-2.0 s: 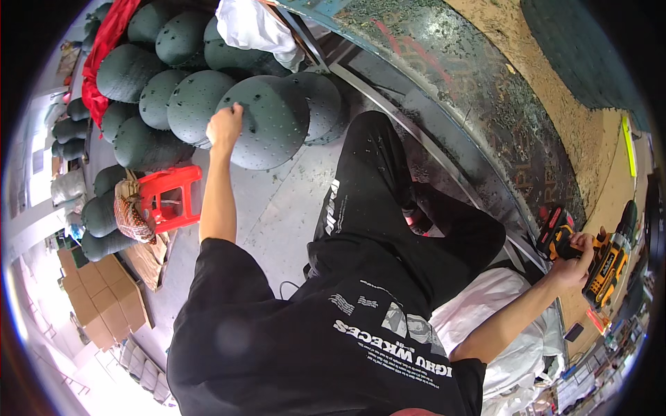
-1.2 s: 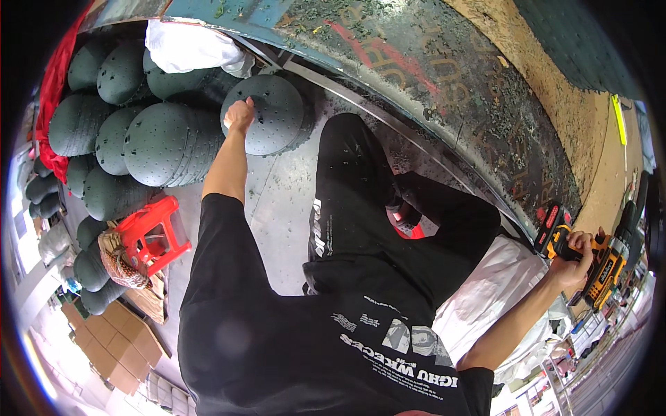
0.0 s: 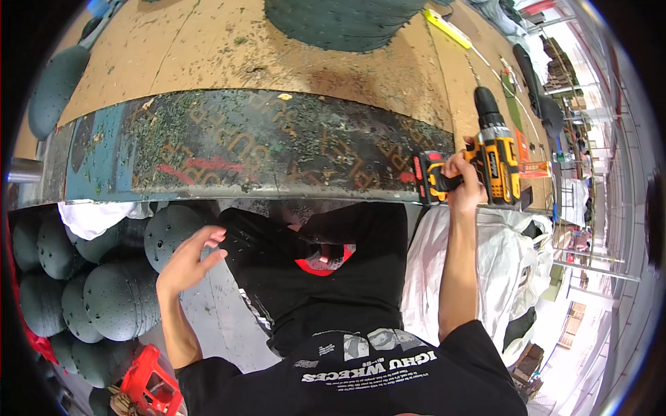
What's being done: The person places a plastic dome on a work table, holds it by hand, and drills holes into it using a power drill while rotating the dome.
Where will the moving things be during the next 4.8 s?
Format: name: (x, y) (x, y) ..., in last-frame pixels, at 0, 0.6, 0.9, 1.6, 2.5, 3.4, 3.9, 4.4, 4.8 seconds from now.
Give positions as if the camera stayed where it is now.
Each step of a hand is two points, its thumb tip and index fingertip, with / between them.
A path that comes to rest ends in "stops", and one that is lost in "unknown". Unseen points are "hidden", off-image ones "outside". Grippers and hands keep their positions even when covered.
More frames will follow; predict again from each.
orange and black cordless drill: (495, 161) (484, 146) (489, 141) (444, 122) (456, 147) (450, 147) (443, 141) (456, 145) (448, 145)
left hand: (223, 257)/(220, 237) (483, 412)/(502, 387) outside/(508, 406) (548, 403)/(582, 370) (579, 262)/(584, 275) (592, 370)/(593, 363) (505, 415)/(509, 407) (541, 16)/(542, 14) outside
right hand: (459, 157)/(466, 137) (452, 148)/(453, 131) (457, 145)/(461, 129) (419, 138)/(429, 126) (429, 156)/(432, 145) (427, 154)/(430, 146) (418, 148)/(421, 140) (430, 151)/(431, 149) (422, 151)/(426, 146)

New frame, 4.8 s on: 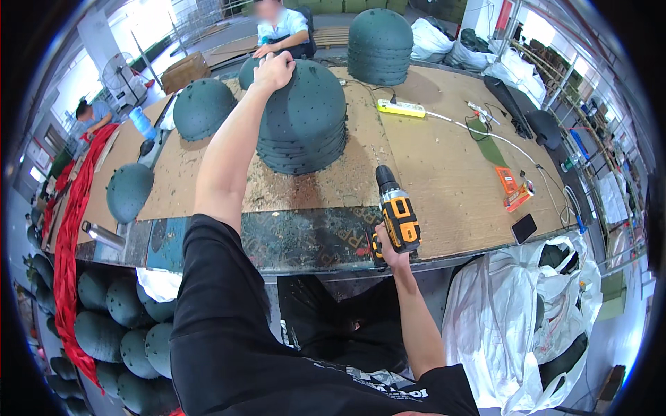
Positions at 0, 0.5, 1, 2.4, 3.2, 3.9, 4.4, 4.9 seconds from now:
orange and black cordless drill: (398, 216) (395, 218) (403, 209) (407, 204) (409, 203) (408, 207) (406, 211) (416, 209)
dark green perforated plastic dome: (302, 101) (293, 75) (240, 185) (264, 227) (259, 227) (256, 228) (257, 230) (263, 229)
left hand: (294, 63)/(290, 60) (272, 31)/(269, 31) (196, 135)/(194, 132) (243, 192)/(237, 188) (234, 191)/(225, 189) (252, 171)/(244, 168) stops
right hand: (376, 228)/(380, 224) (375, 229)/(379, 223) (379, 220)/(381, 220) (381, 219)/(382, 203) (382, 219)/(383, 204) (381, 219)/(383, 218) (379, 220)/(379, 226) (386, 221)/(384, 225)

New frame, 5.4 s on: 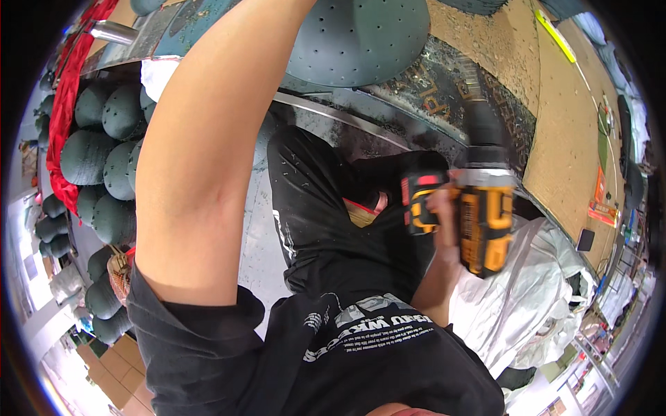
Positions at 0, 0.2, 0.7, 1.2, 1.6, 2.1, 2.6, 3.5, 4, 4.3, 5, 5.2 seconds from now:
orange and black cordless drill: (484, 213) (417, 209) (404, 201) (397, 202) (392, 199) (384, 169) (398, 195) (398, 202) (409, 202) (442, 194) (456, 167) (458, 171)
right hand: (441, 195)/(451, 176) (386, 205)/(390, 196) (374, 198)/(380, 189) (368, 201)/(381, 185) (366, 195)/(383, 175) (361, 179)/(380, 153) (367, 199)/(384, 177) (367, 202)/(383, 179) (382, 198)/(396, 177) (400, 196)/(407, 173) (401, 177)/(404, 156) (400, 181)/(405, 159)

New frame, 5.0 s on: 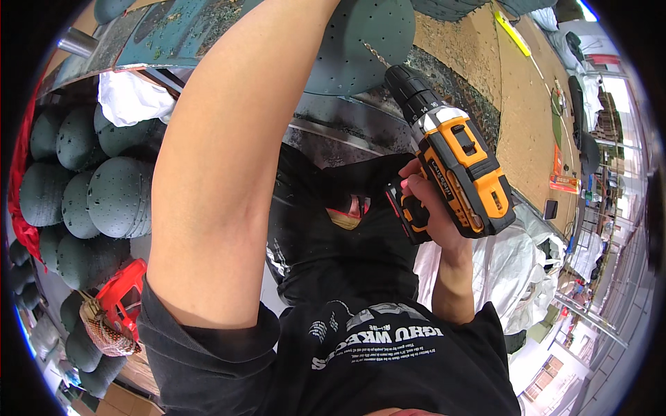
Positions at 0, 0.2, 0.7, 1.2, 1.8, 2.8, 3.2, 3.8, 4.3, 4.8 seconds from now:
orange and black cordless drill: (461, 166) (463, 170) (464, 165) (470, 165) (470, 161) (533, 164) (524, 141) stops
dark green perforated plastic dome: (349, 37) (353, 38) (357, 38) (363, 38) (367, 42) (330, 29) (357, 25) (354, 24) (357, 25) (331, 24)
left hand: outside outside outside outside outside outside outside (326, 34)/(320, 27) (305, 47)/(299, 42) (305, 97)/(300, 95)
right hand: (411, 180)/(412, 159) (412, 183)/(414, 162) (408, 181)/(411, 161) (414, 188)/(422, 162) (433, 184)/(434, 154) (499, 145)/(497, 146) (497, 131)/(500, 119) (494, 130)/(499, 118) (497, 128)/(494, 129) (498, 129)/(498, 125)

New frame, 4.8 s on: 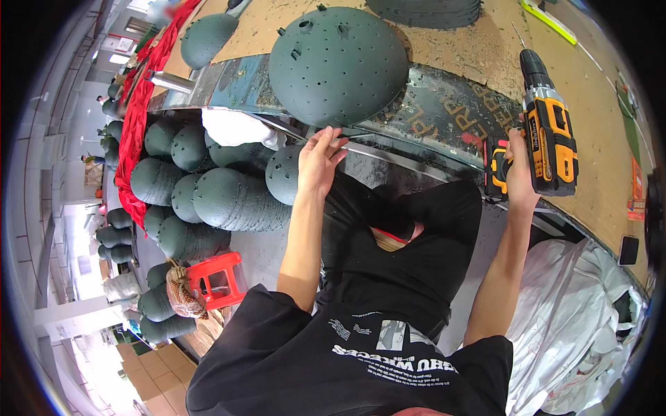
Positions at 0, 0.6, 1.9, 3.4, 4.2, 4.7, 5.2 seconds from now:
orange and black cordless drill: (548, 139) (544, 139) (550, 190) (419, 232) (411, 213) (433, 248) (452, 214)
dark green perforated plastic dome: (338, 68) (327, 48) (339, 87) (347, 88) stops
left hand: (328, 131)/(331, 129) (309, 98)/(303, 87) (288, 21)/(290, 18) (336, 15)/(337, 14) stops
right hand: (513, 130)/(515, 126) (511, 132)/(512, 131) (505, 165)/(503, 156) (399, 233)/(408, 224) (390, 219)/(404, 205) (409, 250)/(416, 233) (417, 223)/(416, 208)

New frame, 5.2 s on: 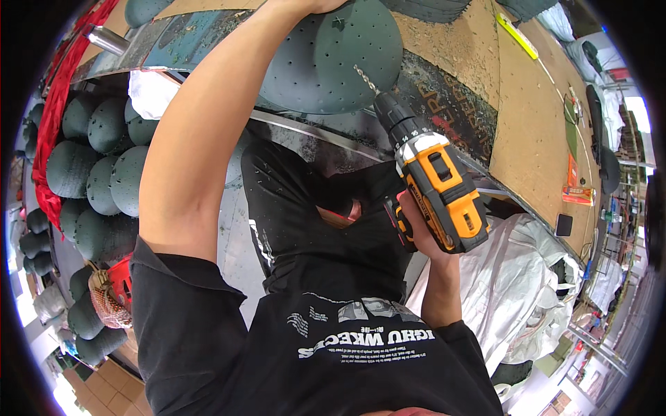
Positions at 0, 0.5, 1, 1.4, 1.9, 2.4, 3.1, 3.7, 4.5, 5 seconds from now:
orange and black cordless drill: (440, 189) (442, 178) (453, 166) (459, 150) (425, 121) (535, 151) (528, 144) stops
dark green perforated plastic dome: (327, 54) (324, 54) (325, 49) (320, 46) (323, 47) (327, 47) (333, 48) (323, 33) (328, 37) (310, 42)
left hand: outside outside outside outside outside outside (224, 60)/(235, 63) (322, 87)/(312, 74) (253, 78)/(264, 68) (233, 68)/(227, 67)
right hand: (401, 198)/(405, 182) (404, 191)/(405, 174) (420, 189)/(420, 168) (432, 179)/(429, 152) (412, 160)/(412, 129) (497, 149)/(500, 128) (500, 133)/(505, 120) stops

